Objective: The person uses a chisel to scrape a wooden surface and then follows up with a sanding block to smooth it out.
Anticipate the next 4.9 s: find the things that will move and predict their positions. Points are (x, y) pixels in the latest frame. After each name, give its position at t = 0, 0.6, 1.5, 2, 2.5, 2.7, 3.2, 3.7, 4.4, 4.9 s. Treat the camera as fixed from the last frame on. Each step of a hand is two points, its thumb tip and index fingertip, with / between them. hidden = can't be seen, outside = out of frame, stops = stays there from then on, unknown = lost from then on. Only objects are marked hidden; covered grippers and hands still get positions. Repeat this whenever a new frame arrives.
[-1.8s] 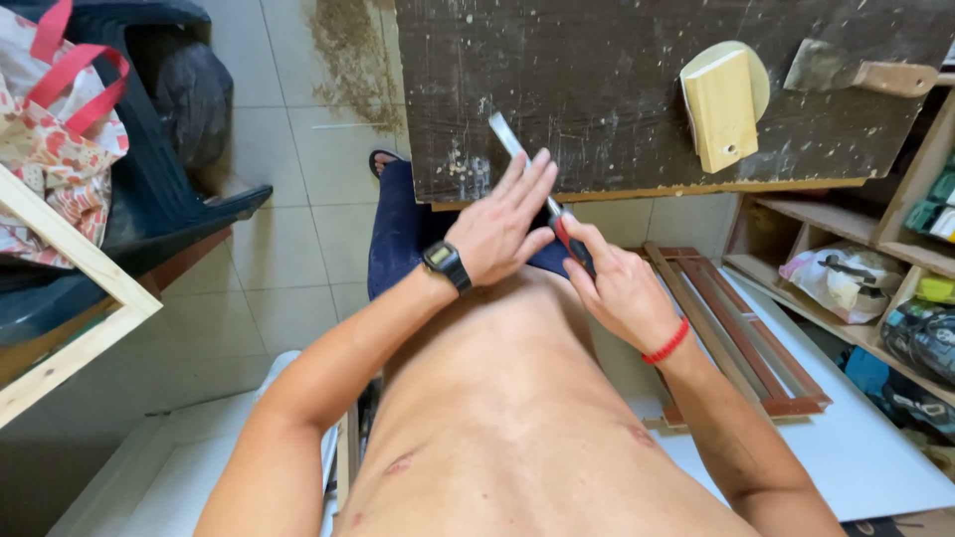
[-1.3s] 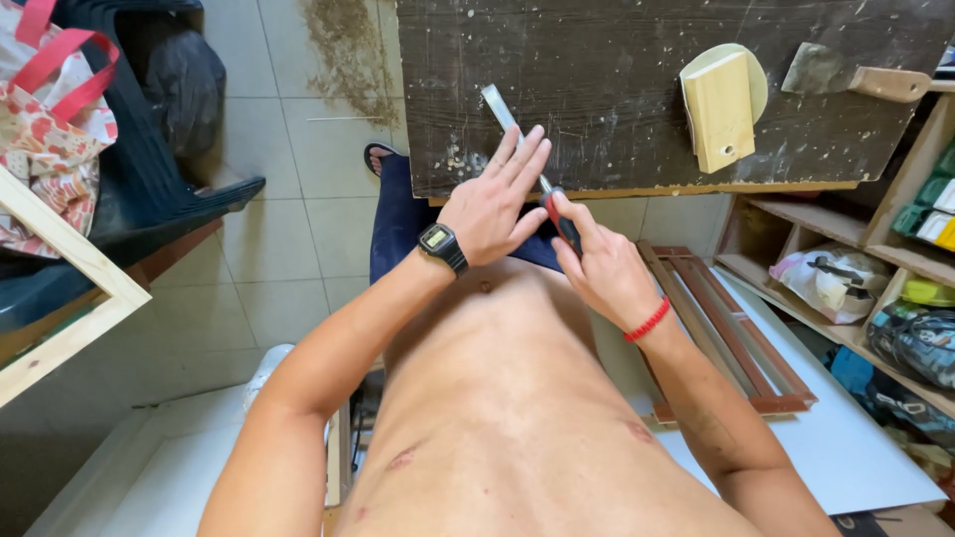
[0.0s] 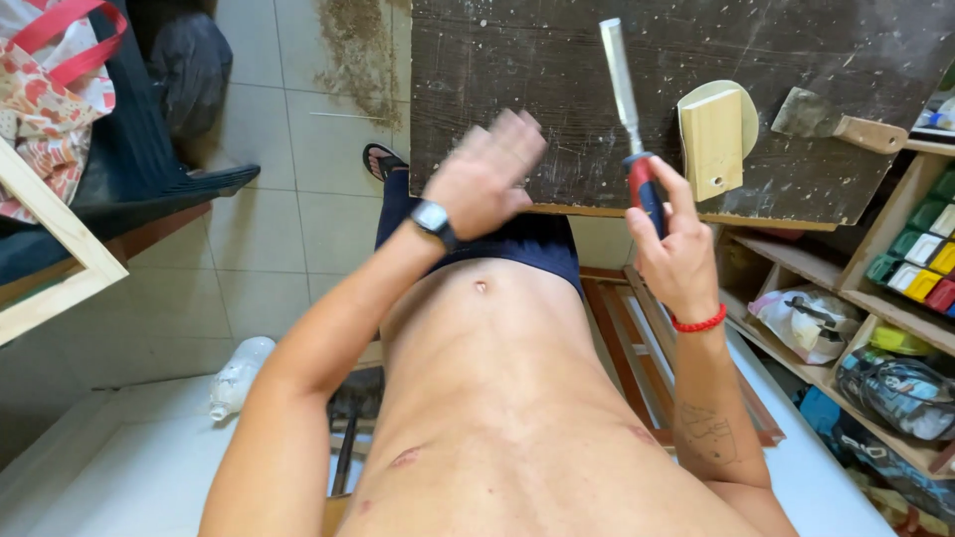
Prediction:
chisel with red and dark blue handle: (631, 130) (558, 155) (522, 226) (519, 224) (531, 222) (532, 225) (519, 210) (528, 217) (518, 206) (527, 220)
left hand: (518, 190)/(524, 125) (479, 185)/(455, 113) (502, 257)/(519, 211) (560, 275)/(566, 228) (575, 275)/(573, 231) (575, 271)/(572, 229) (570, 263)/(563, 222) (576, 270)/(567, 230) (568, 265)/(559, 222) (572, 274)/(564, 233)
right hand: (637, 210)/(651, 160) (580, 229)/(591, 178) (556, 294)/(544, 253) (560, 291)/(547, 256) (575, 290)/(562, 260) (579, 286)/(564, 255) (572, 274)/(556, 246) (576, 281)/(562, 254) (569, 274)/(556, 245) (570, 284)/(562, 261)

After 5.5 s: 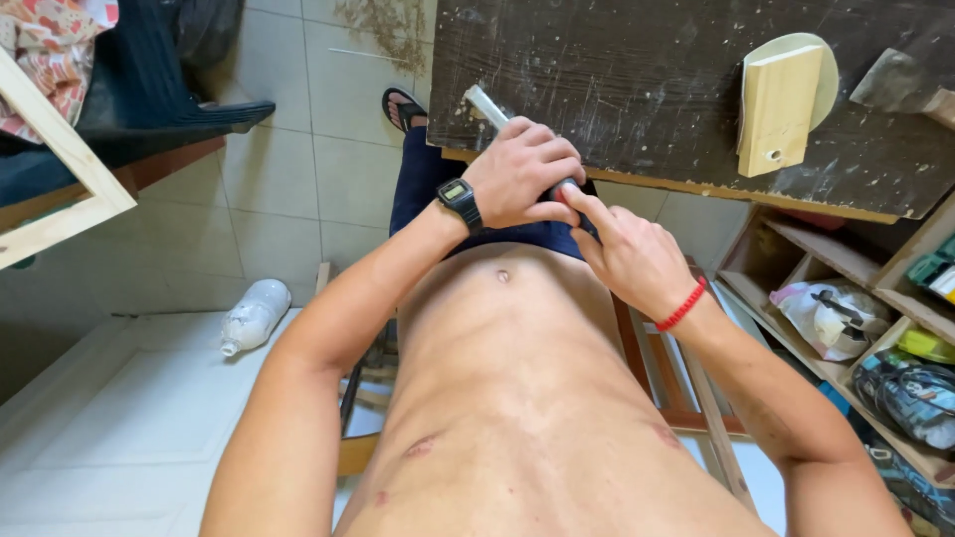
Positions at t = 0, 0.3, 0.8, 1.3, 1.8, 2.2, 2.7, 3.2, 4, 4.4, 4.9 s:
chisel with red and dark blue handle: (531, 155) (536, 153) (530, 149) (530, 148) (537, 149) (672, 99) (416, 143) (314, 177) (225, 180) (236, 166) (249, 170)
wooden sanding block with round sandpaper: (782, 106) (782, 106) (782, 106) (782, 106) (782, 106) (782, 106) (782, 106) (610, 91) (497, 131) (476, 92) (475, 99)
left hand: (585, 233)/(575, 184) (585, 238)/(578, 185) (578, 235)/(573, 184) (580, 235)/(574, 183) (577, 221)/(596, 153) (420, 103)/(365, 55) (451, 168)/(456, 162) (341, 199)/(341, 196) (249, 199)/(252, 194) (259, 193)/(261, 189) (271, 192)/(272, 190)
right hand: (581, 240)/(571, 212) (580, 244)/(574, 213) (571, 240)/(565, 207) (572, 238)/(567, 207) (587, 230)/(580, 188) (669, 199)/(700, 136) (718, 121)/(781, 69) (583, 109)/(609, 84) (481, 147)/(484, 119) (470, 128)/(474, 99) (470, 138)/(468, 111)

